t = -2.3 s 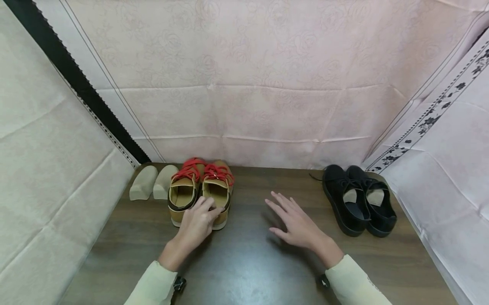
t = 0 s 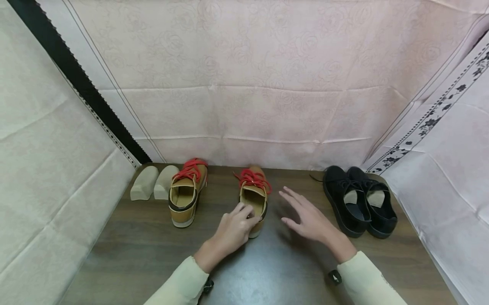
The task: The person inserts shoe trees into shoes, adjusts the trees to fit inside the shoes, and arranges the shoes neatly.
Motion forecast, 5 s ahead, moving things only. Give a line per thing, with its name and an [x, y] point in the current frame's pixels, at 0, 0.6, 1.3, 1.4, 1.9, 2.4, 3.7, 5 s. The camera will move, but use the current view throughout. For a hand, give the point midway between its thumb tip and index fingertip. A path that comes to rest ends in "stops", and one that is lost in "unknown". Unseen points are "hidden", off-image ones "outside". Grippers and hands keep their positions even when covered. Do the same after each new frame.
tan shoe with red laces: [253, 198] [263, 199] [272, 201] [273, 202] [275, 205] stops
left hand: [255, 219] [268, 220] [277, 224] [278, 225] [281, 229] [282, 229] [250, 216] [202, 195]
right hand: [279, 205] [283, 202] [290, 199] [291, 199] [292, 202] [288, 202] stops

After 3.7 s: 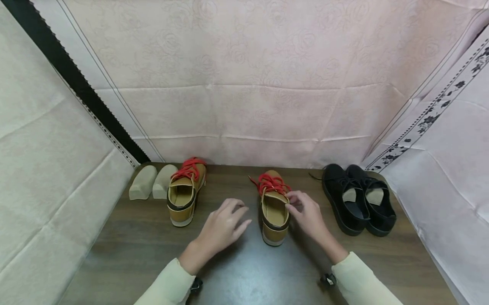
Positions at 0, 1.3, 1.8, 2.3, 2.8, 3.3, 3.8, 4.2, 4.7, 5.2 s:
left hand: [248, 215] [200, 194] [182, 187] [167, 180] [160, 179] [161, 180] [162, 184] stops

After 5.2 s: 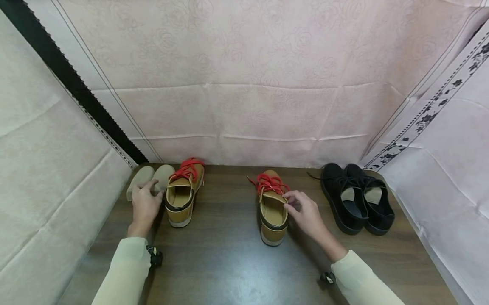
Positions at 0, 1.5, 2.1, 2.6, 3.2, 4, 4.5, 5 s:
beige shoe tree: [163, 177] [155, 174] [167, 171] [181, 172] [197, 178] [223, 190] [237, 200] [248, 211]
left hand: [158, 186] [147, 179] [155, 175] [167, 175] [184, 180] [209, 188] [224, 195] [239, 202]

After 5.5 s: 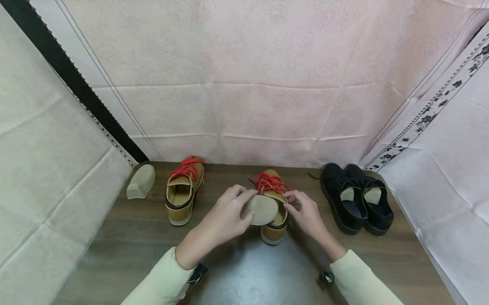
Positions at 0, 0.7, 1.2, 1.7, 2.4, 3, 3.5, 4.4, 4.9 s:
beige shoe tree: [259, 210] [272, 211] [275, 211] stops
left hand: [254, 202] [269, 202] [273, 203] [276, 205] [277, 205] [279, 206] [279, 207] [279, 206] [275, 203]

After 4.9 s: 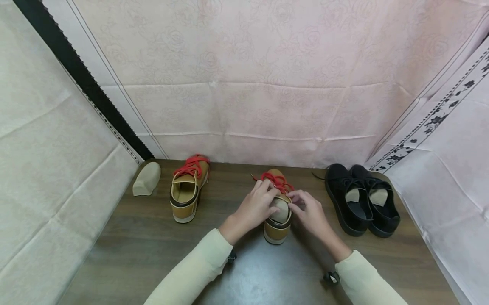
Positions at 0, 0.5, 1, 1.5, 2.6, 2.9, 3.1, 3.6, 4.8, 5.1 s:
left hand: [279, 202] [278, 203] [278, 201] [277, 200] [275, 196] [276, 196] [274, 195] [268, 195] [241, 201] [239, 204]
right hand: [286, 200] [286, 200] [286, 199] [286, 199] [286, 200] [286, 200] [286, 200] [283, 207] [269, 228] [271, 227]

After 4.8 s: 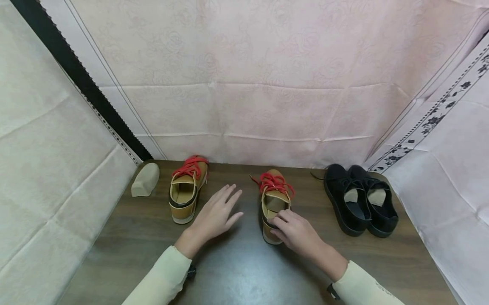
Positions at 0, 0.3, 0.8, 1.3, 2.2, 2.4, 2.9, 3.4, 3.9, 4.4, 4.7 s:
tan shoe with red laces: [276, 206] [277, 206] [284, 206] [292, 206] [309, 202] [312, 201] [317, 199] stops
beige shoe tree: [277, 204] [277, 204] [284, 205] [293, 205] [310, 201] [313, 199] [318, 197] stops
left hand: [240, 202] [238, 204] [241, 210] [247, 213] [265, 211] [267, 210] [271, 210] [272, 209] [267, 205] [256, 201] [249, 198]
right hand: [268, 228] [270, 228] [279, 229] [288, 228] [305, 222] [309, 220] [315, 218] [319, 217] [322, 217] [322, 216] [315, 213]

